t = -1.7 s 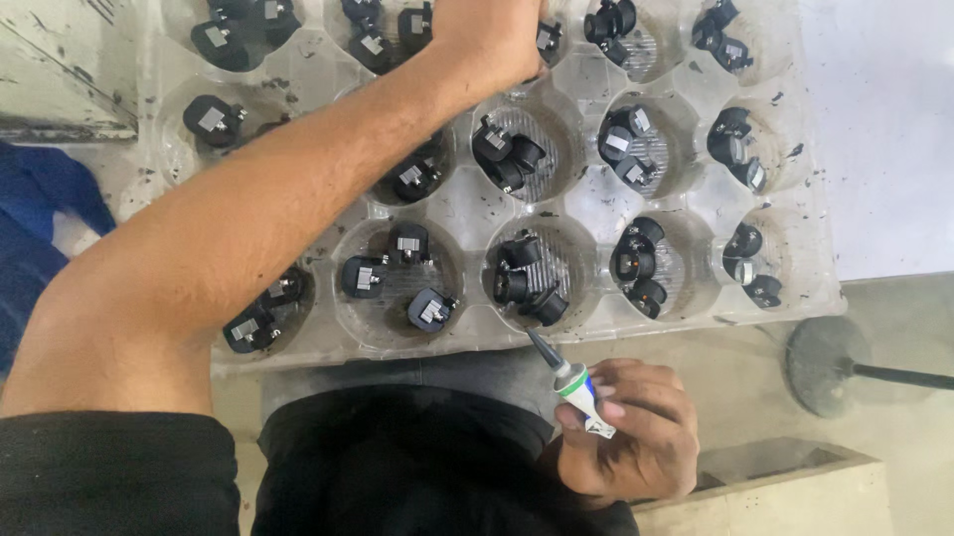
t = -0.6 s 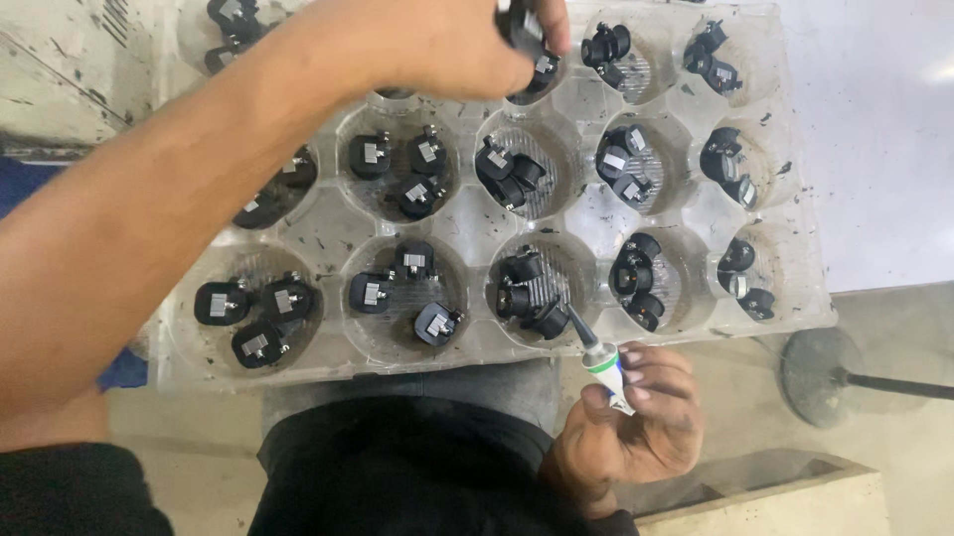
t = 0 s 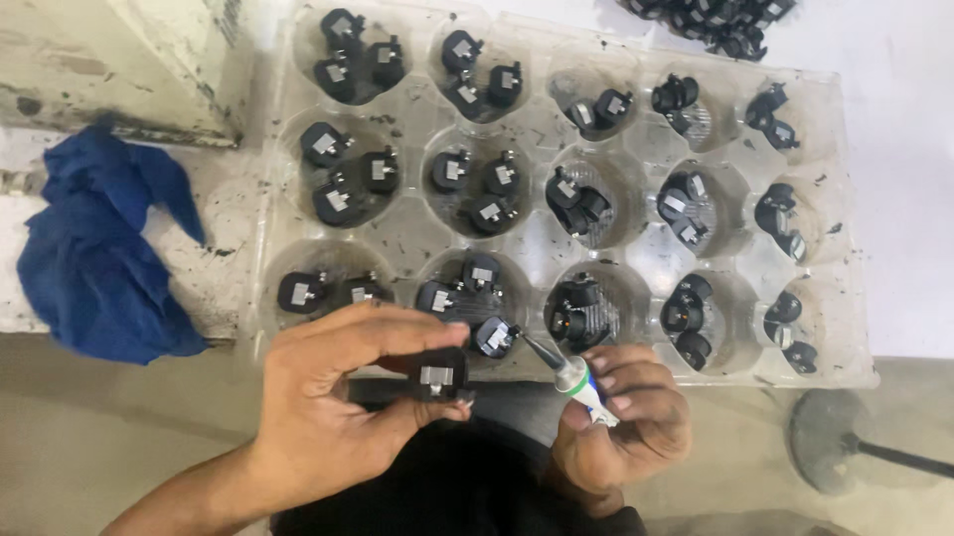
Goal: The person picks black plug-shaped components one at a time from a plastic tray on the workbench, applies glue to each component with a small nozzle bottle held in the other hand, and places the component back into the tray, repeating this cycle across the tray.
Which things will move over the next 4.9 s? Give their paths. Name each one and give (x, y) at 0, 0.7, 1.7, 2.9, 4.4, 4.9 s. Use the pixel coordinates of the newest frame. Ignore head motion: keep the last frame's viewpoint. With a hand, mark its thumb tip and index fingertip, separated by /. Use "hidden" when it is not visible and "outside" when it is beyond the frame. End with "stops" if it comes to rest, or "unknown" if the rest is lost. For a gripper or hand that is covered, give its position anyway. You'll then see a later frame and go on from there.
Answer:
glue tube with nozzle: (577, 381) (388, 506) (429, 497) outside outside (571, 520)
black plug-shaped component: (438, 375) (314, 440) (361, 431) (397, 509) (541, 142) hidden
left hand: (458, 398)/(455, 336) (282, 479)/(271, 422) (336, 475)/(331, 412) outside/(383, 495) (522, 180)/(514, 153) unknown
right hand: (574, 402)/(612, 412) (377, 521)/outside (429, 501)/(462, 527) outside outside outside

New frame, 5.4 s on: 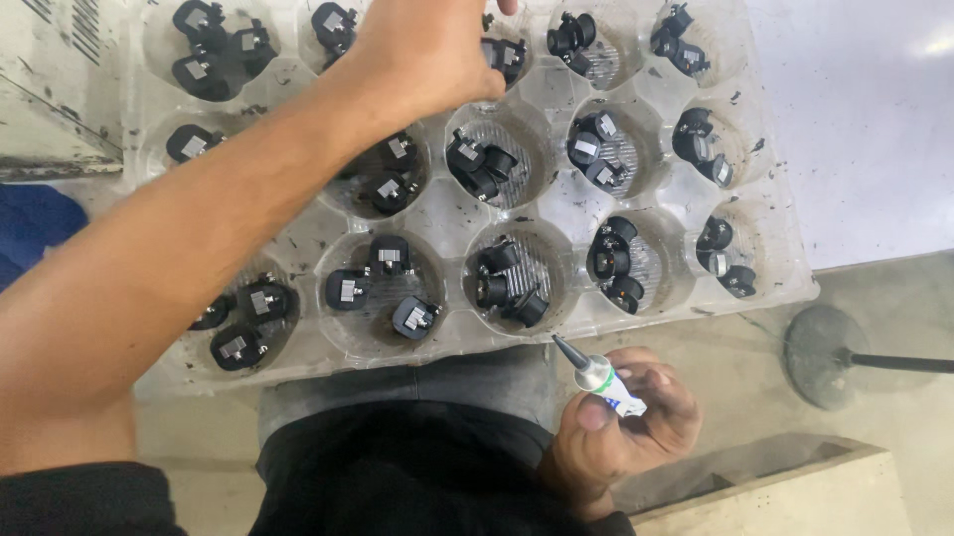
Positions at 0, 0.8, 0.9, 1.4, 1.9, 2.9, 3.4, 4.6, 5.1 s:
glue tube with nozzle: (599, 378) (478, 396) (471, 399) (447, 398) (451, 408) (469, 454) (470, 446) (557, 436) (565, 412)
black plug-shaped component: (447, 154) (326, 375) (328, 363) (314, 365) (323, 382) (347, 442) (366, 453) hidden hidden
right hand: (586, 402)/(658, 380) (479, 415)/(523, 412) (465, 426)/(512, 423) (442, 411)/(479, 418) (454, 409)/(482, 427) (474, 459)/(518, 476) (482, 445)/(507, 469) (552, 441)/(590, 458) (563, 421)/(598, 431)

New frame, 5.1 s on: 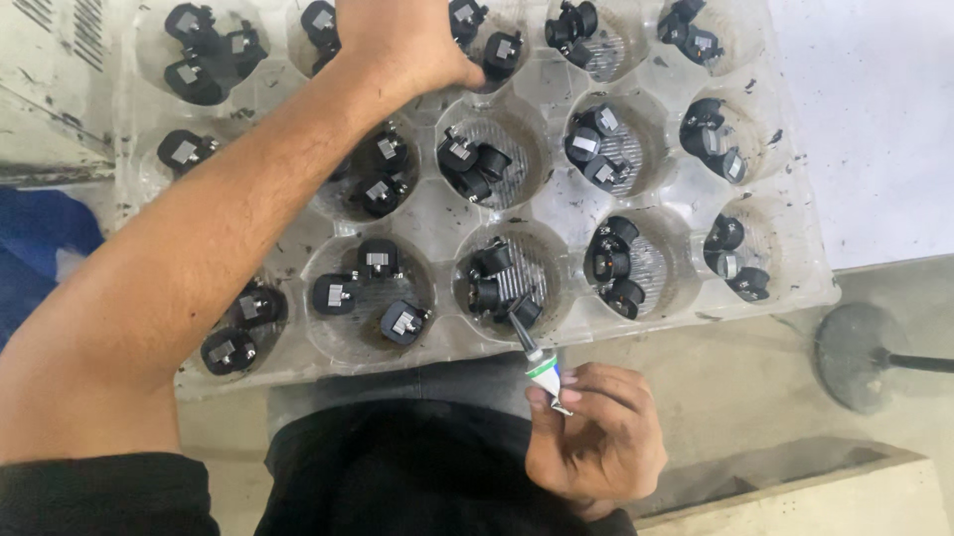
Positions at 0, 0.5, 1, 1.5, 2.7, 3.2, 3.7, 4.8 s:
glue tube with nozzle: (543, 371) (544, 373) (556, 374) (565, 345) (400, 388) (414, 395) (387, 424) (394, 409)
black plug-shaped component: (583, 18) (570, 49) (552, 92) (526, 154) (284, 348) (288, 351) (276, 388) (301, 398)
left hand: (479, 81)/(438, 21) (628, 18)/(606, 5) (655, 24)/(638, 14) (509, 195)/(502, 137) (300, 372)/(276, 306) (309, 381)/(285, 311) (301, 416)/(289, 336) (293, 414)/(329, 356)
right hand: (541, 380)/(574, 389) (528, 382)/(575, 392) (542, 386)/(589, 396) (545, 360)/(594, 371) (397, 399)/(425, 408) (415, 405)/(437, 418) (378, 431)/(429, 443) (402, 414)/(431, 426)

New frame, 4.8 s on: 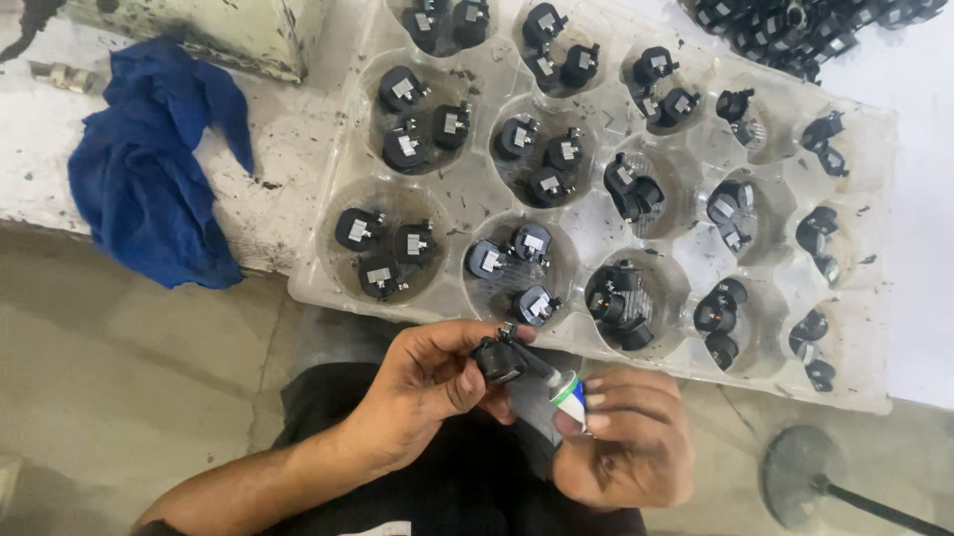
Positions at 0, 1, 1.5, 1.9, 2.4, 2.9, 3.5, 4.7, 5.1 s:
glue tube with nozzle: (566, 395) (684, 440) (681, 422) (678, 421) (659, 398) (596, 365) (556, 371) (546, 395) (564, 407)
black plug-shaped component: (498, 359) (770, 154) (758, 138) stops
black plug-shaped component: (732, 104) hidden hidden hidden (640, 223) (493, 278) (481, 302) (472, 321) (481, 348)
left hand: (483, 370)/(511, 331) (750, 161)/(775, 131) (713, 151)/(699, 122) (720, 147)/(694, 116) (606, 247)/(620, 203) (496, 311)/(484, 268) (472, 325)/(490, 266) (468, 350)/(485, 287) (477, 380)/(502, 314)
right hand: (569, 401)/(606, 418) (675, 444)/(708, 464) (676, 428)/(702, 445) (672, 426)/(700, 444) (642, 404)/(686, 423) (591, 372)/(631, 385) (543, 379)/(589, 395) (544, 397)/(579, 419) (558, 412)/(608, 432)

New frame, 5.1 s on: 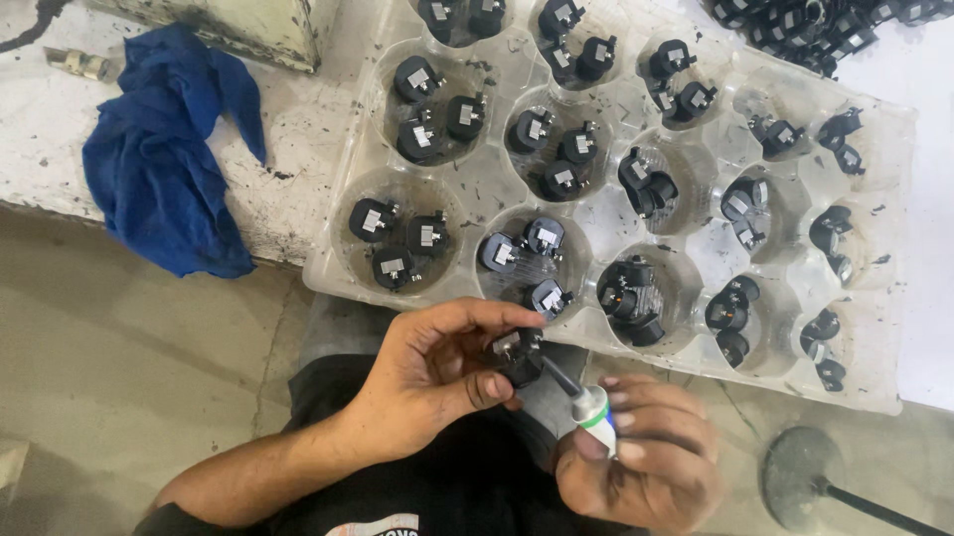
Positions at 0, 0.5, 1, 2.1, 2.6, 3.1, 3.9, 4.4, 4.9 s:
glue tube with nozzle: (593, 412) (578, 397) (588, 414) (677, 444) (660, 435) (682, 434) (607, 410) (596, 398) (594, 398)
black plug-shaped component: (514, 354) (512, 355) (502, 366) hidden hidden hidden (767, 97) stops
black plug-shaped component: (759, 130) (759, 130) (759, 130) hidden hidden (818, 170) (525, 348) (533, 334) (535, 333)
right hand: (587, 417)/(637, 438) (576, 400)/(616, 420) (588, 422)/(635, 442) (681, 455)/(705, 468) (660, 444)/(689, 457) (677, 442)/(704, 462) (601, 419)/(643, 433) (584, 404)/(628, 421) (582, 404)/(625, 420)

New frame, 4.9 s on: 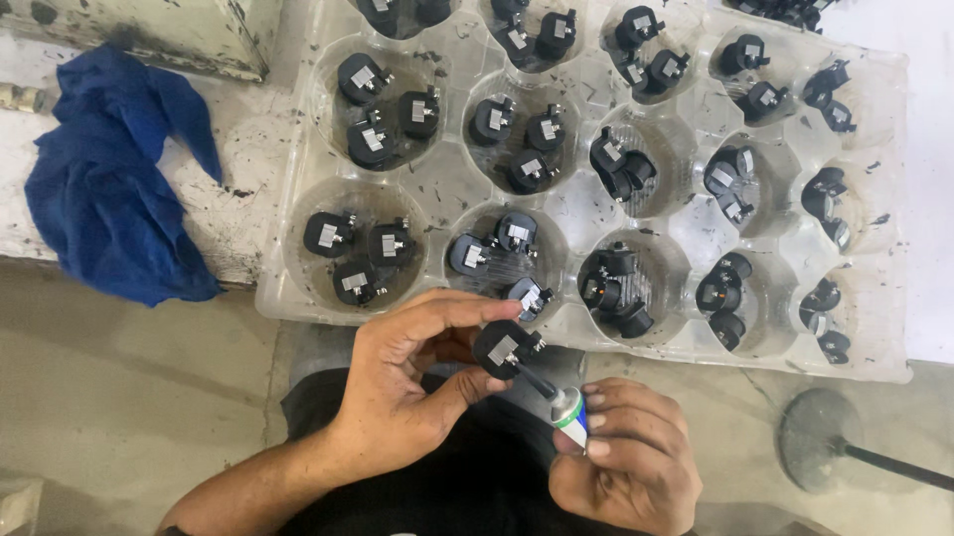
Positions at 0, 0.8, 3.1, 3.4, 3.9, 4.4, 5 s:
glue tube with nozzle: (569, 412) (577, 423) (723, 443) (711, 427) (686, 410) (673, 411) (630, 416)
black plug-shaped component: (501, 347) (506, 352) (754, 74) (719, 97) (734, 92) stops
black plug-shaped component: (637, 168) (637, 168) (637, 168) (637, 168) (654, 181) (675, 196) (581, 344)
left hand: (498, 376)/(511, 310) (509, 387)/(516, 315) (764, 97)/(741, 73) (733, 121)/(711, 79) (646, 192)/(648, 131) (654, 201)/(706, 145) (551, 379)/(556, 289)
right hand: (559, 420)/(603, 436) (567, 426)/(620, 447) (720, 451)/(761, 471) (708, 433)/(748, 454) (679, 416)/(723, 434) (650, 418)/(699, 447) (634, 418)/(673, 438)

